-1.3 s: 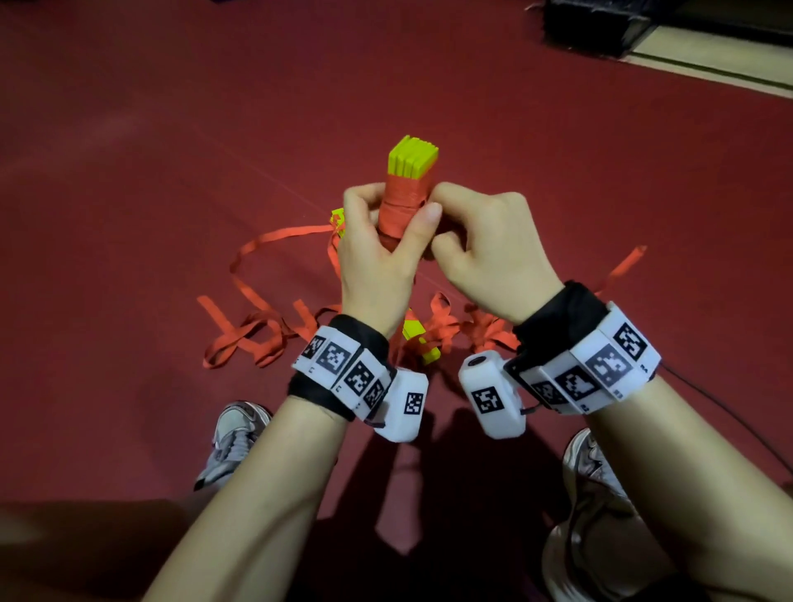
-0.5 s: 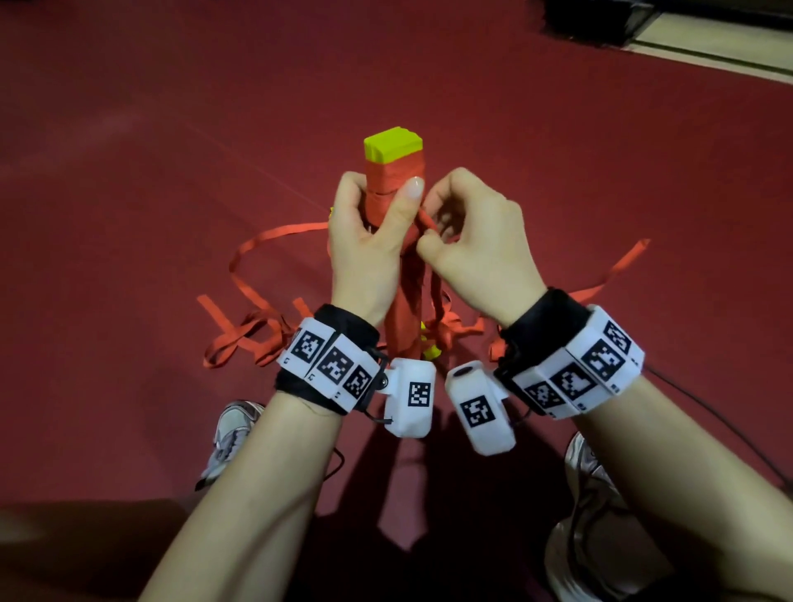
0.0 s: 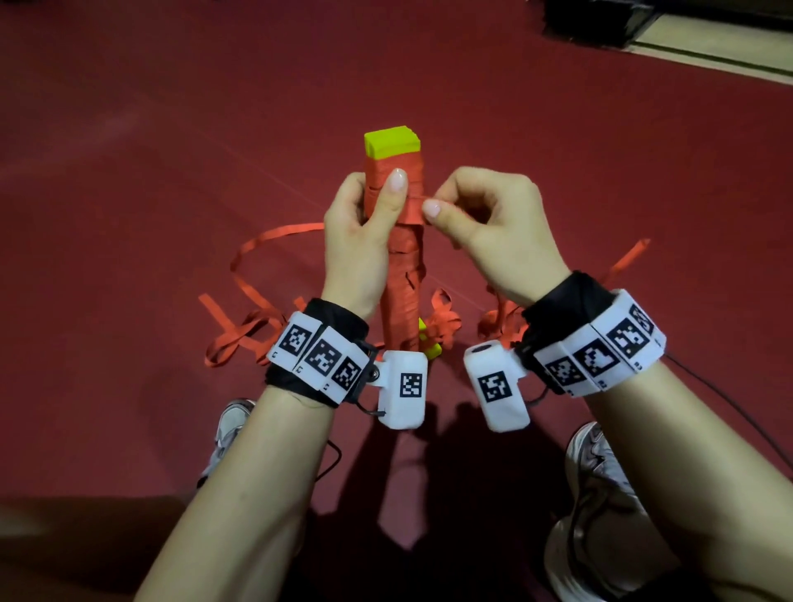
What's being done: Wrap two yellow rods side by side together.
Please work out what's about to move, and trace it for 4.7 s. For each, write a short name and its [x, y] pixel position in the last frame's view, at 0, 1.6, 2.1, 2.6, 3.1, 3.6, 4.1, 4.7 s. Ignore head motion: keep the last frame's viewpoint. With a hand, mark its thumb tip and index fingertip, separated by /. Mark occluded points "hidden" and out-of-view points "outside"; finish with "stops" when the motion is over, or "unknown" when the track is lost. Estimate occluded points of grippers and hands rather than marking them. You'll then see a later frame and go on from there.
yellow rod bundle wrapped in orange ribbon: [400, 251] [417, 277] [434, 277] [449, 277] [374, 264] [390, 265] stops
long orange ribbon: [429, 211] [444, 262] [460, 268] [474, 274] [418, 236] [421, 246] [424, 245] [427, 242]
left hand: [398, 174]/[400, 195] [349, 174]/[387, 208] unknown
right hand: [426, 202]/[439, 220] [419, 259]/[409, 281] unknown

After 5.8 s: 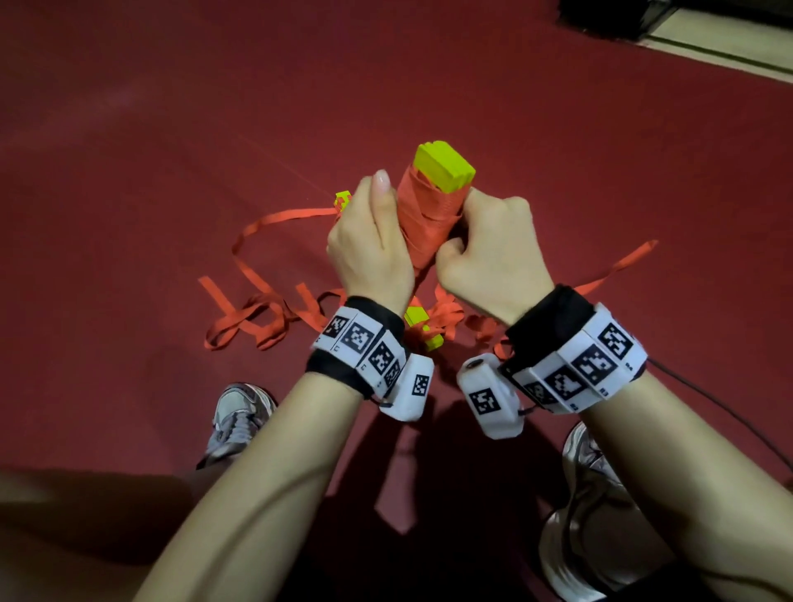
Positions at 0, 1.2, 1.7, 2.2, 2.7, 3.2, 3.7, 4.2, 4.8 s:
yellow rod bundle wrapped in orange ribbon: [421, 246] [441, 231] [439, 237] [437, 242] [437, 247] [438, 250] [459, 258] [443, 247] [417, 248]
long orange ribbon: [454, 233] [492, 205] [479, 231] [463, 238] [466, 238] [479, 246] [478, 259] [464, 256] [431, 244]
left hand: [371, 179]/[394, 205] [428, 152]/[453, 181] unknown
right hand: [455, 244]/[454, 230] [522, 221]/[497, 219] [456, 225]/[479, 244] [433, 235]/[468, 249] [485, 241]/[479, 254] [503, 259]/[495, 259] [460, 264]/[475, 275] [478, 263]/[462, 261] [424, 240]/[421, 246]

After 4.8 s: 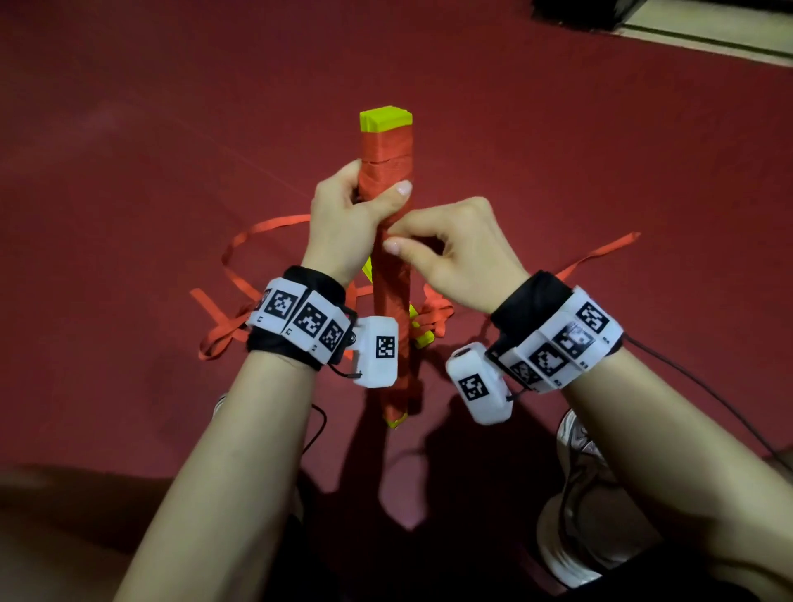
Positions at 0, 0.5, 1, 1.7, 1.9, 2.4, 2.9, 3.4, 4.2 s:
yellow rod bundle wrapped in orange ribbon: [390, 246] [401, 243] [381, 243] [384, 252] [392, 241] [392, 241] [411, 238] [405, 243] [404, 242]
long orange ribbon: [403, 241] [421, 255] [383, 263] [412, 252] [424, 235] [428, 234] [441, 233] [443, 247] [454, 236]
left hand: [407, 186]/[398, 184] [406, 200]/[419, 190] [382, 201]/[390, 192] [388, 211]/[424, 190] [398, 196]/[396, 196] [433, 210]/[410, 201] [442, 225]/[421, 196] [421, 217]/[416, 194] [426, 244]/[413, 221]
right hand: [395, 237]/[393, 243] [413, 246]/[446, 271] [380, 263]/[417, 278] [396, 250]/[389, 245] [406, 231]/[420, 259] [441, 239]/[425, 243] [458, 221]/[449, 221] [466, 255]/[451, 258] [483, 229]/[463, 233]

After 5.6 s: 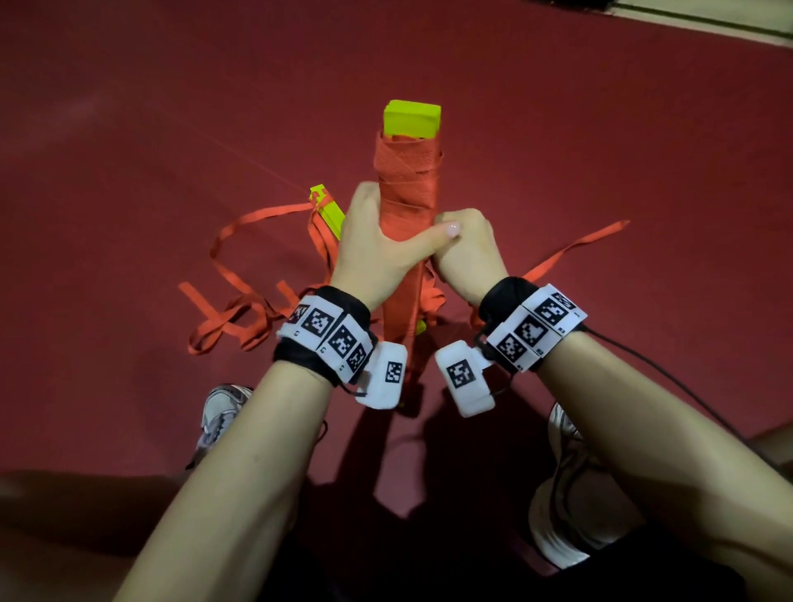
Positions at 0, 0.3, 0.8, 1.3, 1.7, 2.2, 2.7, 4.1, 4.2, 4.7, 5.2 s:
yellow rod bundle wrapped in orange ribbon: [405, 231] [405, 227] [399, 227] [393, 226] [396, 228] [400, 226] [394, 227] [346, 218] [348, 218] [349, 218] [356, 224]
long orange ribbon: [437, 251] [432, 240] [420, 237] [422, 234] [427, 234] [430, 242] [412, 257] [375, 256] [377, 258] [404, 244] [401, 240]
left hand: [456, 222]/[416, 208] [428, 209]/[381, 179] [408, 216]/[401, 200] [391, 223]/[397, 213] [393, 225]/[408, 203] [391, 214]/[409, 201] [428, 224]/[408, 205] [377, 193]/[354, 190] [381, 194]/[358, 191] [380, 195]/[359, 190] [394, 205]/[368, 203]
right hand: [446, 244]/[447, 251] [442, 254]/[422, 259] [438, 230]/[431, 238] [433, 239]/[420, 236] [436, 240]/[425, 244] [425, 242]/[427, 252] [410, 248]/[418, 253] [373, 270]/[379, 247] [376, 269]/[379, 246] [388, 263]/[390, 245] [421, 241]/[397, 241]

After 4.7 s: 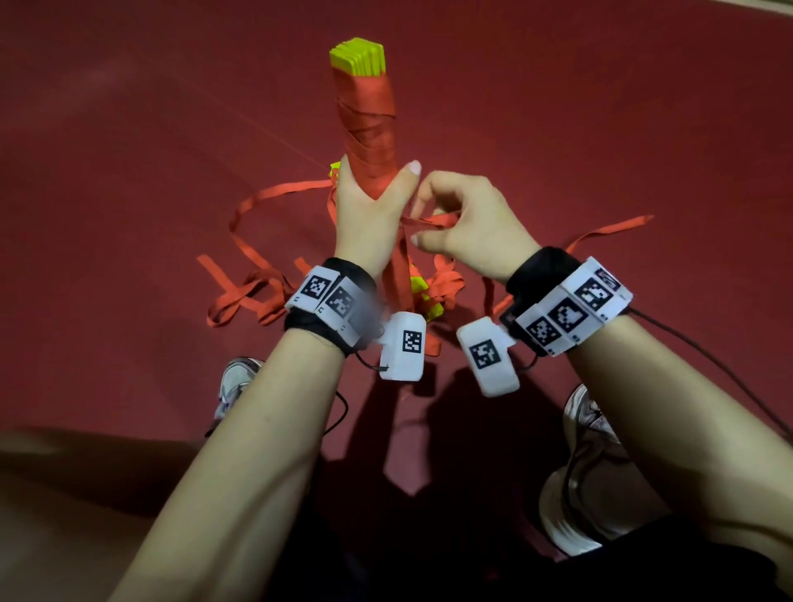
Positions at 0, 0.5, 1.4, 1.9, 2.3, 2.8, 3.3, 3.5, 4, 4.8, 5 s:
yellow rod bundle wrapped in orange ribbon: [378, 192] [385, 199] [375, 202] [385, 200] [410, 207] [398, 198] [399, 201] [395, 204] [401, 201] [395, 200] [403, 200]
long orange ribbon: [434, 221] [431, 217] [429, 237] [428, 230] [442, 225] [435, 231] [442, 210] [437, 216] [422, 213] [443, 225] [437, 212]
left hand: [411, 169]/[390, 163] [426, 180]/[399, 177] [402, 208]/[404, 188] [413, 206]/[414, 187] [420, 212]/[426, 196] [403, 191]/[413, 187] [397, 195]/[418, 186] [386, 198]/[404, 186] [384, 149]/[420, 171] [415, 201]/[413, 192] [415, 199]/[414, 191]
right hand: [416, 240]/[420, 221] [452, 218]/[427, 218] [430, 235]/[426, 237] [450, 227]/[435, 238] [468, 221]/[442, 225] [462, 230]/[445, 237] [416, 208]/[443, 215] [408, 217]/[430, 212] [408, 216]/[422, 230] [436, 231]/[429, 225] [444, 213]/[436, 221]

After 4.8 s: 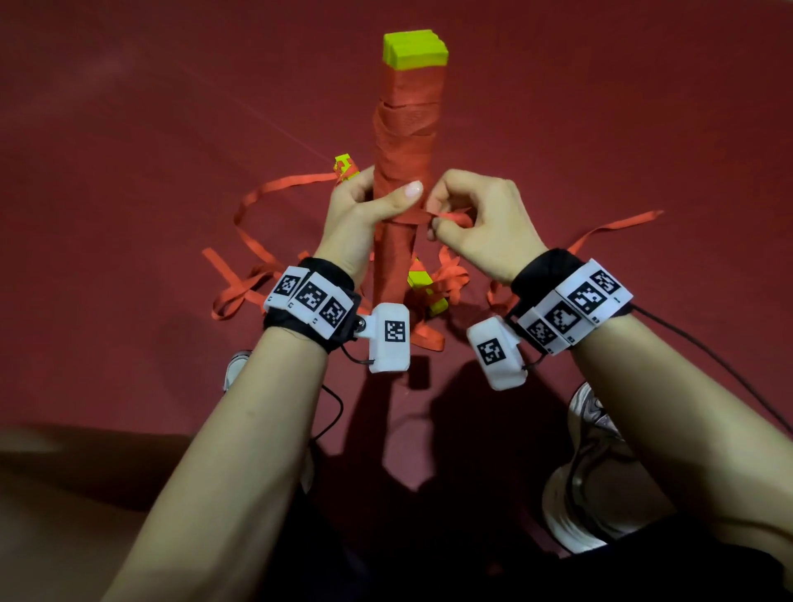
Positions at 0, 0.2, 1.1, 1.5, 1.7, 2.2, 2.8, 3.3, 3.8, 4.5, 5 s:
yellow rod bundle wrapped in orange ribbon: [400, 192] [408, 193] [409, 204] [409, 204] [404, 204] [398, 205] [413, 215] [425, 221] [424, 216] [358, 196] [382, 210]
long orange ribbon: [449, 218] [443, 206] [422, 235] [420, 238] [405, 245] [418, 237] [437, 233] [443, 243] [442, 231] [446, 202] [449, 252]
left hand: [421, 194]/[419, 185] [421, 192]/[420, 184] [399, 168]/[419, 181] [397, 168]/[416, 176] [398, 165]/[407, 172] [383, 162]/[404, 171] [384, 167]/[426, 178] [410, 166]/[461, 188] [407, 175]/[457, 210] [379, 156]/[383, 194] [414, 187]/[401, 209]
right hand: [442, 225]/[434, 219] [449, 207]/[442, 215] [413, 229]/[433, 247] [414, 234]/[440, 249] [401, 250]/[427, 260] [420, 236]/[429, 255] [438, 239]/[439, 263] [431, 260]/[420, 244] [436, 238]/[428, 240] [449, 214]/[448, 200] [456, 249]/[467, 261]

